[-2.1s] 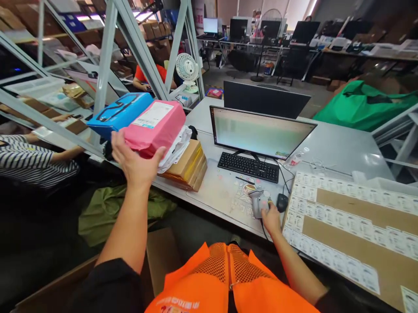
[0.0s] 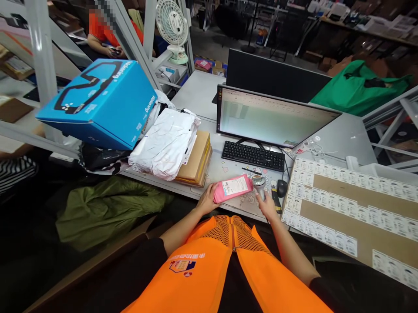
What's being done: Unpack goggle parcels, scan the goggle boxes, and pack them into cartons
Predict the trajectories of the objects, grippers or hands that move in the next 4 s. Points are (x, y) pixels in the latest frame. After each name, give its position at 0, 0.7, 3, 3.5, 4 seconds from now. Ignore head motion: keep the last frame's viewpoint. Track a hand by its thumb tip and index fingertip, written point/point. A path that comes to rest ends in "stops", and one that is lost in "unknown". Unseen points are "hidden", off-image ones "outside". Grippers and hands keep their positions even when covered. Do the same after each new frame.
pink plastic mailer: (233, 188) (225, 190) (228, 179) (230, 180) (236, 178)
cardboard sheet with white labels: (356, 213) (356, 213) outside (412, 222) (398, 213)
left hand: (220, 203)/(219, 183) (214, 206)/(212, 187) (220, 180)/(216, 177) (224, 179)/(218, 175) (230, 190)/(223, 174)

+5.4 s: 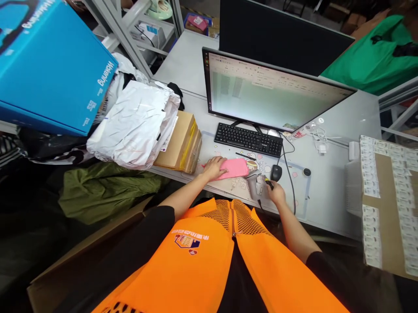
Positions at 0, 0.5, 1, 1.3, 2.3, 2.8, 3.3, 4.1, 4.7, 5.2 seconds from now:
pink plastic mailer: (233, 168) (227, 173) (225, 173) (227, 177) (226, 188) (231, 186) (230, 178) (256, 199) (283, 221) (325, 237)
white goggle box: hidden hidden hidden hidden (230, 176) (228, 183) (229, 188) (238, 184) (257, 202) (288, 213)
left hand: (226, 170)/(225, 160) (225, 168)/(223, 167) (212, 166)/(213, 169) (231, 171)/(228, 156) (224, 165)/(226, 168) (227, 165)/(226, 168) (229, 179)/(230, 169) (238, 192)/(243, 168) (266, 198)/(260, 178) (299, 210)/(283, 192)
right hand: (268, 185)/(271, 181) (238, 173)/(239, 181) (240, 183)/(239, 187) (238, 173)/(241, 167) (233, 162)/(235, 167) (240, 167)/(237, 172) (231, 183)/(236, 169) unknown

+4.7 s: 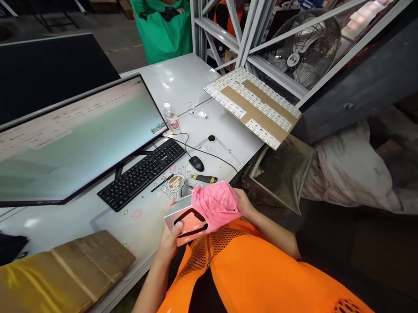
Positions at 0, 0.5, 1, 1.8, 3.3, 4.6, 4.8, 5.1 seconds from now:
pink plastic mailer: (217, 204) (242, 177) (252, 178) (254, 183) (296, 180) hidden hidden hidden
white goggle box: (186, 223) (218, 190) (228, 188) (226, 194) (187, 186) (155, 227) stops
gray barcode scanner: (186, 188) (186, 188) (186, 188) (186, 188) (186, 188) (194, 235) (193, 236) (194, 205)
left hand: (182, 217)/(174, 200) (215, 185)/(204, 179) (223, 185)/(214, 182) (219, 188)/(213, 180) (172, 201)/(177, 196) (171, 229)/(178, 226) (171, 229)/(179, 226) (169, 235)/(170, 236)

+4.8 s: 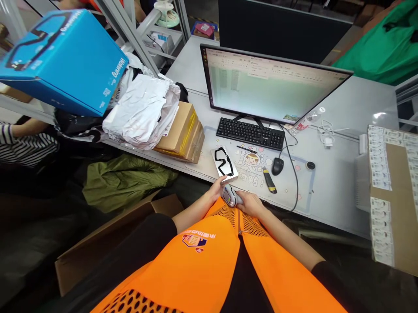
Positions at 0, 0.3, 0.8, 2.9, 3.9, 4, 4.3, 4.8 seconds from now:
white goggle box: (224, 164) (223, 163) (169, 200) hidden hidden hidden hidden hidden
blue goggle box: (71, 63) (71, 63) (71, 63) (194, 163) (216, 171) (216, 172) stops
gray barcode scanner: (231, 196) (249, 184) (247, 174) (252, 177) stops
left hand: (227, 176)/(231, 181) (225, 177)/(222, 178) (164, 215)/(163, 210) (177, 180)/(166, 155) (209, 179)/(202, 167) (208, 179)/(202, 168) (208, 181)/(201, 170) (207, 183)/(200, 171)
right hand: (239, 204)/(235, 198) (250, 192)/(251, 182) (251, 180)/(256, 171) (268, 174)/(275, 170) (278, 175)/(286, 168) (278, 175)/(286, 168) (277, 173)/(282, 167) (276, 173)/(282, 167)

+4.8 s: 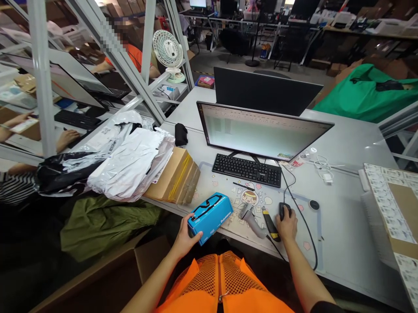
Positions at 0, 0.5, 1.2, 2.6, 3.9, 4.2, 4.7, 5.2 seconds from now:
blue goggle box: (210, 217) (210, 217) (211, 217) (211, 216) (216, 203) (216, 204) (216, 205) (211, 208)
gray barcode scanner: (251, 220) (251, 220) (251, 220) (251, 220) (251, 215) (246, 225) (239, 229) (242, 211)
left hand: (200, 231)/(193, 215) (199, 231)/(193, 215) (200, 231)/(193, 215) (200, 229)/(192, 215) (196, 215)/(209, 215) (198, 214)/(210, 215) (198, 215)/(209, 218) (194, 218)/(204, 219)
right hand: (279, 214)/(284, 207) (279, 214)/(284, 207) (279, 214)/(284, 207) (279, 215)/(283, 207) (247, 224)/(250, 223) (244, 239)/(243, 231) (238, 244)/(234, 227) (241, 221)/(244, 212)

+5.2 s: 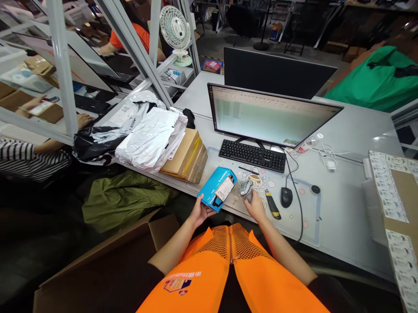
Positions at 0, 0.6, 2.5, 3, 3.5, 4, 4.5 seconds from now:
left hand: (203, 194)/(212, 196) (202, 195)/(207, 195) (201, 182)/(204, 183) stops
right hand: (246, 198)/(248, 191) (267, 190)/(270, 186) (279, 194)/(289, 189) (281, 197)/(292, 190) (279, 196)/(287, 190) stops

